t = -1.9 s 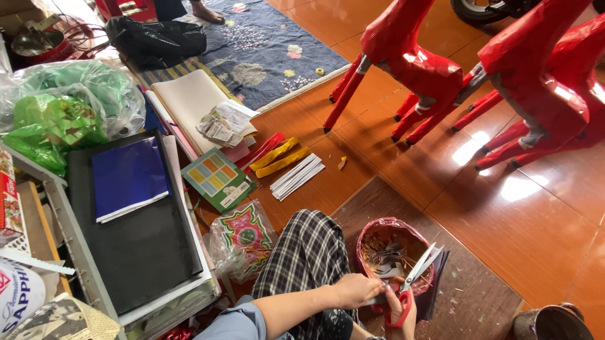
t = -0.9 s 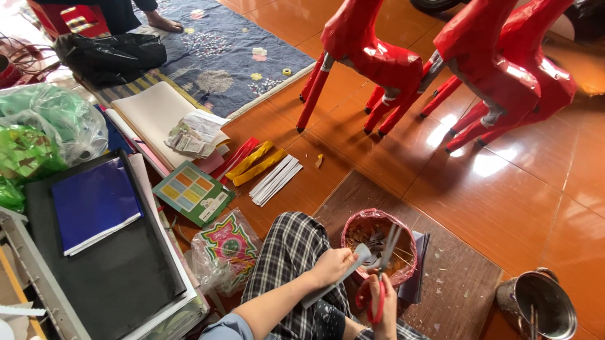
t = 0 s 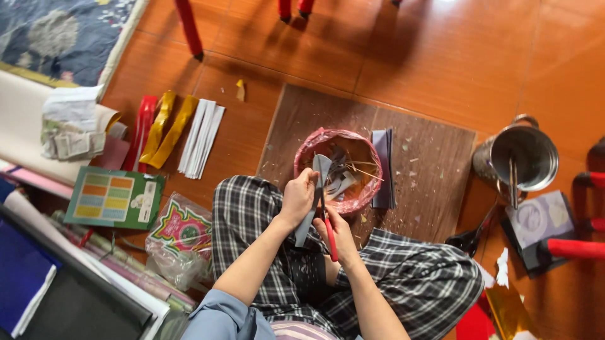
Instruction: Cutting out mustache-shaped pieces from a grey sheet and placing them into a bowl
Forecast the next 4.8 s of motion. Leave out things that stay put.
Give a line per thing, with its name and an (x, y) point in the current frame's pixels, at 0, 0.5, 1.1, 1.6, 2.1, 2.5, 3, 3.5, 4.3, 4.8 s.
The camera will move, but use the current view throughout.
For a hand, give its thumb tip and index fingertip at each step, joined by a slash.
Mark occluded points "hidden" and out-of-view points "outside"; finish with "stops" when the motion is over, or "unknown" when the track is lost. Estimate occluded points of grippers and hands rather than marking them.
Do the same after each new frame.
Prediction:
red-handled scissors: (325, 217) (328, 217) (334, 213) (331, 210) (330, 208) (335, 206) (335, 201) (355, 174) (350, 180) (358, 179)
grey mustache-shaped paper strip: (314, 198) (321, 193) (325, 204) (316, 193) (310, 200) (314, 197) (318, 185) (322, 199) (334, 182) (320, 195)
left hand: (318, 173)/(313, 183) (319, 171)/(317, 187) (328, 181)/(324, 198) (322, 165)/(317, 180) (325, 176)/(319, 185) (330, 172)/(326, 181) (328, 155)/(319, 169) (336, 173)/(330, 183) (339, 186)/(333, 187) (325, 191)/(331, 186)
right hand: (312, 218)/(314, 203) (317, 215)/(315, 210) (323, 210)/(319, 199) (326, 216)/(315, 212) (323, 215)/(316, 212) (321, 221)/(320, 217) (325, 211)/(321, 201) (338, 184)/(345, 175) (338, 194)/(342, 180) (351, 188)/(354, 177)

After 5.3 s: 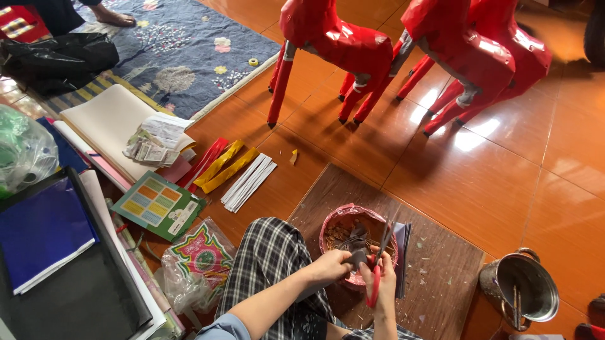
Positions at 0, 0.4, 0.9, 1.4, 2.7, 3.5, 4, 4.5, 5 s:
red-handled scissors: (377, 262) (386, 263) (391, 259) (387, 263) stops
grey mustache-shaped paper strip: (352, 261) (354, 269) (348, 261) (347, 249) stops
left hand: (352, 267)/(351, 271) (351, 282)/(349, 279) (320, 256)/(327, 253) (322, 223)/(321, 220) (320, 227)/(320, 222) (322, 227)/(321, 224) (324, 234)/(325, 226) stops
right hand: (361, 264)/(370, 249) (368, 266)/(377, 255) (372, 265)/(381, 256) (367, 268)/(375, 260) stops

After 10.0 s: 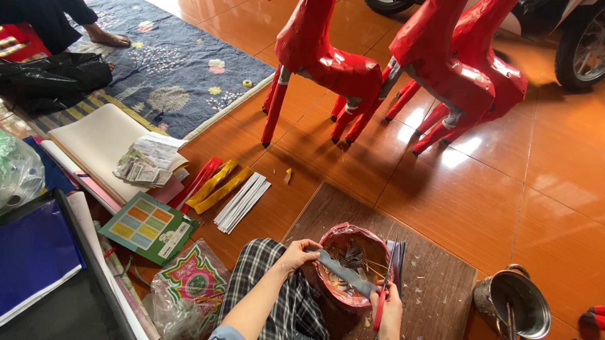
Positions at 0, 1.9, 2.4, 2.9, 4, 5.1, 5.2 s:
red-handled scissors: (385, 285) (391, 284) (384, 300) (377, 315) (347, 292) stops
grey mustache-shaped paper strip: (344, 272) (348, 275) (349, 277) (349, 244) (376, 284) (368, 276) (368, 275)
left hand: (321, 255)/(322, 249) (320, 256)/(324, 250) (322, 258)/(326, 253) (316, 240)/(315, 230) (350, 265)/(350, 257) (358, 258)/(355, 257) (358, 259)/(355, 257)

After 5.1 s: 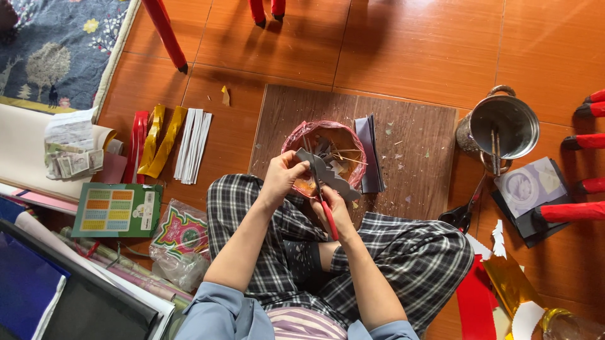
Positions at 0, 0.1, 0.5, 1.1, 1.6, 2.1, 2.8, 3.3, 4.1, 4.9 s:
red-handled scissors: (320, 194) (320, 193) (326, 186) (331, 181) (363, 182) (337, 180) (352, 168) (337, 177) (328, 180) (420, 157)
grey mustache-shaped paper strip: (328, 175) (329, 173) (335, 170) (334, 156) (321, 146) (329, 166) (309, 162) (312, 171) (304, 180) (423, 134)
left hand: (312, 163)/(309, 162) (313, 163)/(310, 161) (321, 163)/(319, 160) (318, 152)/(321, 144) (316, 151)/(315, 145) (334, 170)/(334, 165) (273, 138)/(280, 142) (282, 151)/(291, 148) (290, 159)/(289, 155) (310, 188)/(315, 182)
right hand: (310, 199)/(311, 195) (314, 200)/(313, 197) (319, 198)/(318, 193) (326, 193)/(327, 181) (342, 190)/(348, 178) (328, 177)/(337, 161) (340, 169)/(343, 167) (318, 198)/(327, 176) (313, 201)/(318, 177) (427, 159)/(435, 147)

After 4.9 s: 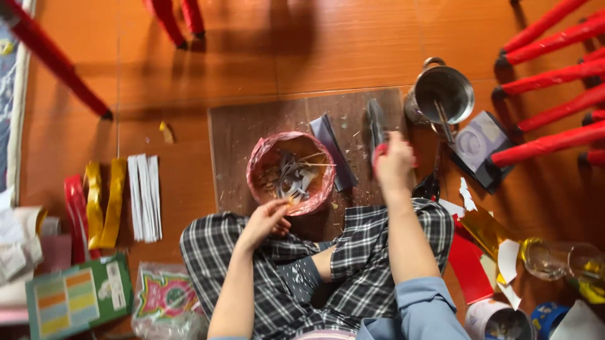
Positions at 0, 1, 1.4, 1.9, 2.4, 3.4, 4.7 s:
red-handled scissors: (380, 146) (310, 184) (324, 176) (323, 170) (307, 191) (309, 194) (375, 149)
grey mustache-shaped paper strip: (375, 123) (377, 139) stops
folded grey paper strip: (333, 151) (294, 184) (295, 191) (297, 211) (277, 202) (273, 204) (330, 193)
left hand: (286, 209)/(288, 200) (293, 195)/(300, 191) (296, 203)/(294, 199) (290, 198)/(291, 194) (306, 205)/(300, 211) (294, 204)/(295, 200) (307, 236)/(308, 231)
right hand: (387, 147)/(390, 134) (302, 203)/(304, 181) (303, 190)/(312, 170) (300, 195)/(314, 172) (324, 207)/(304, 185) (318, 198)/(303, 189) (352, 158)/(367, 154)

